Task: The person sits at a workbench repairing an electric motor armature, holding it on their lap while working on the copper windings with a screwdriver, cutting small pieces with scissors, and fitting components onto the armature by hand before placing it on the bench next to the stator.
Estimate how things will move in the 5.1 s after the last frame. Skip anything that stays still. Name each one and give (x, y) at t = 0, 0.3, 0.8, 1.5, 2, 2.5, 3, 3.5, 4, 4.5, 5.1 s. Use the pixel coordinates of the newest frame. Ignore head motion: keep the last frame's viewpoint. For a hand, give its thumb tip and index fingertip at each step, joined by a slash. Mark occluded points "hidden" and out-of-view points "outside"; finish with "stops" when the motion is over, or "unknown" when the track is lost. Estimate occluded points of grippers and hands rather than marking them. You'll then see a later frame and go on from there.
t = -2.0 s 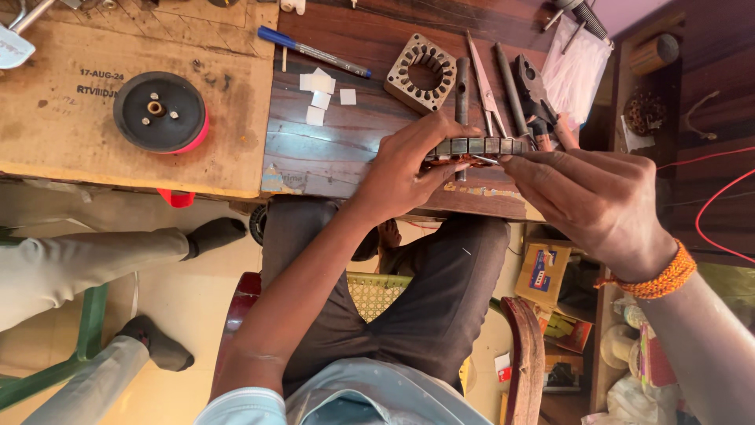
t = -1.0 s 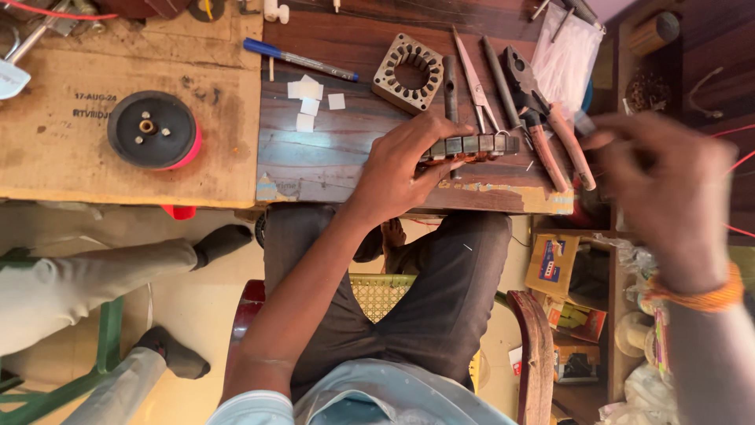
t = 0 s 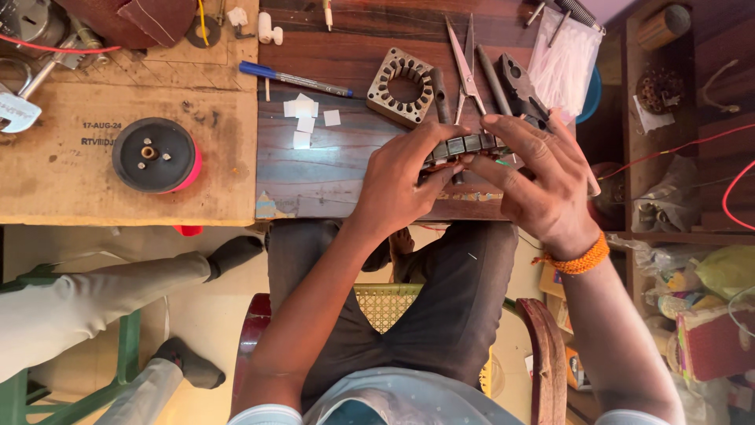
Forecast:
round motor armature with copper windings: (464, 148) (467, 146) (461, 142) (445, 126) (434, 129) stops
green-handled screwdriver: (501, 163) (501, 163) (501, 163) (501, 163) (501, 163) (502, 163) (519, 109) (497, 126) stops
steel scissors: (467, 85) (467, 85) (467, 85) (467, 85) (467, 85) (467, 85) (467, 85) (496, 129) (478, 162) (508, 226) (458, 274)
small white insulation paper square: (332, 117) (332, 117) (332, 117) (332, 117) (339, 144) (348, 169) (347, 180) (325, 198) (331, 198) (388, 197) (445, 223)
left hand: (455, 169)/(461, 131) (462, 169)/(463, 132) (458, 160)/(452, 131) (380, 109)/(359, 74) (350, 176)/(339, 156) (351, 222)/(352, 200) (354, 221)/(348, 188) (324, 199)/(321, 192) (323, 201)/(326, 191) (386, 198)/(390, 185) (441, 217)/(441, 214)
right hand: (488, 173)/(475, 160) (513, 168)/(487, 156) (487, 150)/(478, 154) (465, 125)/(501, 72) (561, 165)/(555, 160) (504, 170)/(520, 153) (509, 125)/(516, 113) (478, 156)/(468, 135) (485, 173)/(492, 168) (509, 252)/(525, 205) (443, 340)/(419, 293)

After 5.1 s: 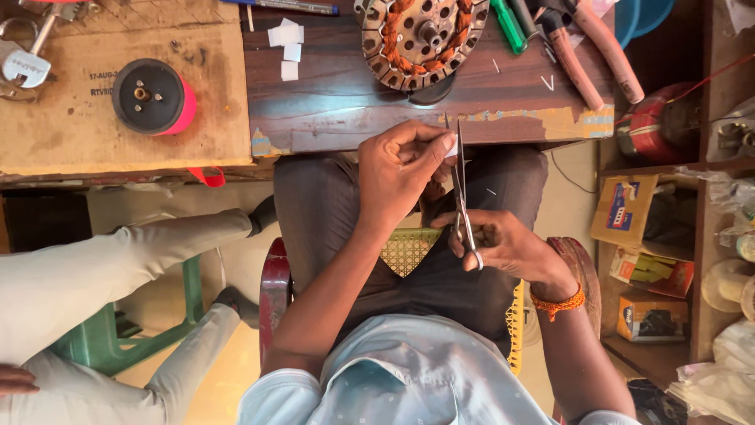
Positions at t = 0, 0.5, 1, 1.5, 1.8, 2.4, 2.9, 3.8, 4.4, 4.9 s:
steel scissors: (460, 195) (470, 190) (496, 175) (461, 211) (460, 209) (454, 206) (538, 129) (471, 50) stops
small white insulation paper square: (453, 146) (463, 151) (448, 148) (453, 165) (451, 166) (443, 163) (432, 143) (447, 166) (447, 163) (438, 173)
left hand: (449, 140)/(450, 138) (458, 143)/(458, 143) (438, 145)/(439, 137) (448, 160)/(449, 155) (449, 161)/(449, 158) (440, 157)/(441, 156) (423, 148)/(425, 125) (437, 166)/(438, 158) (440, 166)/(441, 157) (426, 177)/(424, 168)
right hand: (457, 273)/(436, 228) (462, 261)/(450, 227) (469, 245)/(461, 217) (450, 282)/(435, 243) (451, 280)/(435, 243) (447, 271)/(440, 248) (544, 186)/(554, 160) (560, 77)/(552, 66) (455, 167)/(458, 159) (447, 171)/(452, 161)

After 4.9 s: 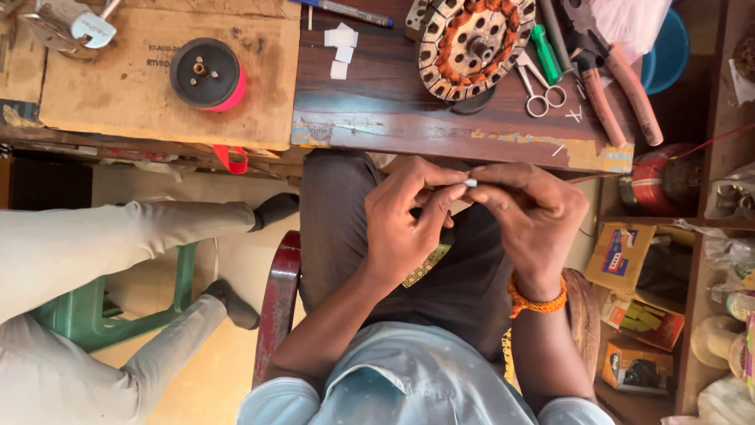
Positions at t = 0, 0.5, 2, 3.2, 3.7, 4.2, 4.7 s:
round motor armature with copper windings: (475, 42) (475, 42) (475, 42) (475, 42) (501, 61) (482, 83) (477, 87)
small white insulation paper square: (470, 183) (466, 172) (441, 208) (506, 195) (588, 202) (509, 116) (485, 100)
left hand: (457, 185)/(456, 177) (462, 175)/(459, 164) (431, 212)/(424, 208) (480, 85)/(443, 20) (490, 74)/(478, 38) (468, 106)/(459, 64) (456, 117)/(459, 73)
right hand: (476, 184)/(483, 174) (475, 181)/(481, 163) (444, 200)/(455, 195) (516, 195)/(514, 188) (596, 203)/(594, 204) (519, 116)/(534, 113) (503, 100)/(497, 97)

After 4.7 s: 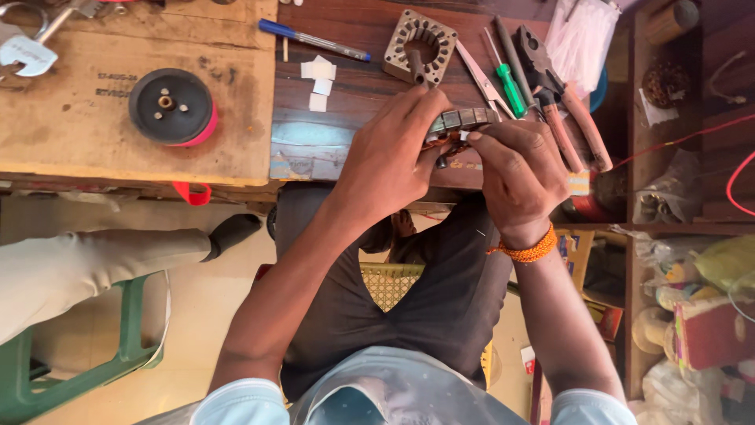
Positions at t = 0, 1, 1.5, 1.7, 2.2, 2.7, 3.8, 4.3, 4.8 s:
left hand: (436, 150)/(441, 111) (434, 151)/(441, 107) (435, 150)/(437, 117) (440, 156)/(436, 103) (447, 155)/(445, 113) (456, 157)/(440, 120) unknown
right hand: (480, 135)/(477, 134) (480, 135)/(475, 134) (474, 140)/(467, 134) (468, 143)/(466, 141) (478, 161)/(466, 147) (485, 170)/(468, 153) unknown

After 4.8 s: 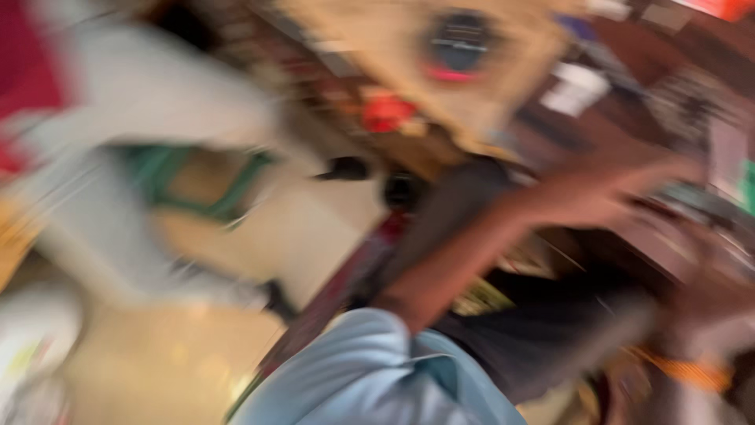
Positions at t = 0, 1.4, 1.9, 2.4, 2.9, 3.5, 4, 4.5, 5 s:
round motor armature with copper windings: (684, 203) (655, 224) (634, 244) (661, 217) (630, 208) (664, 228) (662, 226) (625, 249) (640, 239)
left hand: (671, 224)/(716, 171) (643, 238)/(640, 202) (626, 249)/(619, 225) (655, 234)/(676, 209) (633, 216)/(655, 196) (645, 238)/(670, 213) (652, 227)/(670, 206) (601, 257)/(645, 212) (618, 252)/(656, 222)
right hand: (686, 236)/(724, 217) (645, 239)/(701, 223) (637, 260)/(673, 239) (669, 234)/(702, 195) (614, 212)/(643, 196) (654, 233)/(662, 215) (659, 230)/(670, 216) (625, 255)/(641, 238) (643, 244)/(657, 230)

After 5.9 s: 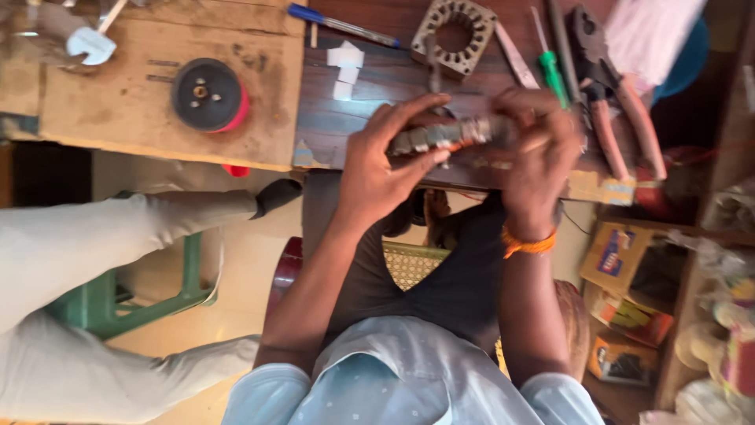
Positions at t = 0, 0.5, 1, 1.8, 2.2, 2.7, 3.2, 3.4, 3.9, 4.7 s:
round motor armature with copper windings: (451, 136) (453, 129) (445, 133) (451, 151) (454, 156) (455, 163) (451, 148) (456, 153) (444, 145) (438, 165)
green-handled screwdriver: (550, 68) (535, 60) (533, 175) (482, 208) (474, 209) (475, 206) (456, 186) (468, 191) (497, 204) (499, 162)
left hand: (451, 153)/(439, 93) (458, 142)/(443, 82) (454, 149)/(451, 104) (455, 174)/(454, 135) (451, 179)/(457, 144) (451, 186)/(461, 152) (445, 167)/(453, 131) (453, 173)/(462, 140) (447, 161)/(459, 123) (439, 174)/(444, 146)
right hand: (523, 130)/(514, 101) (544, 71)/(548, 31) (540, 169)/(534, 158) (484, 220)/(478, 177) (478, 219)/(470, 178) (481, 208)/(491, 176) (460, 201)/(465, 166) (474, 202)/(476, 167) (513, 204)/(493, 191) (461, 170)/(475, 135)

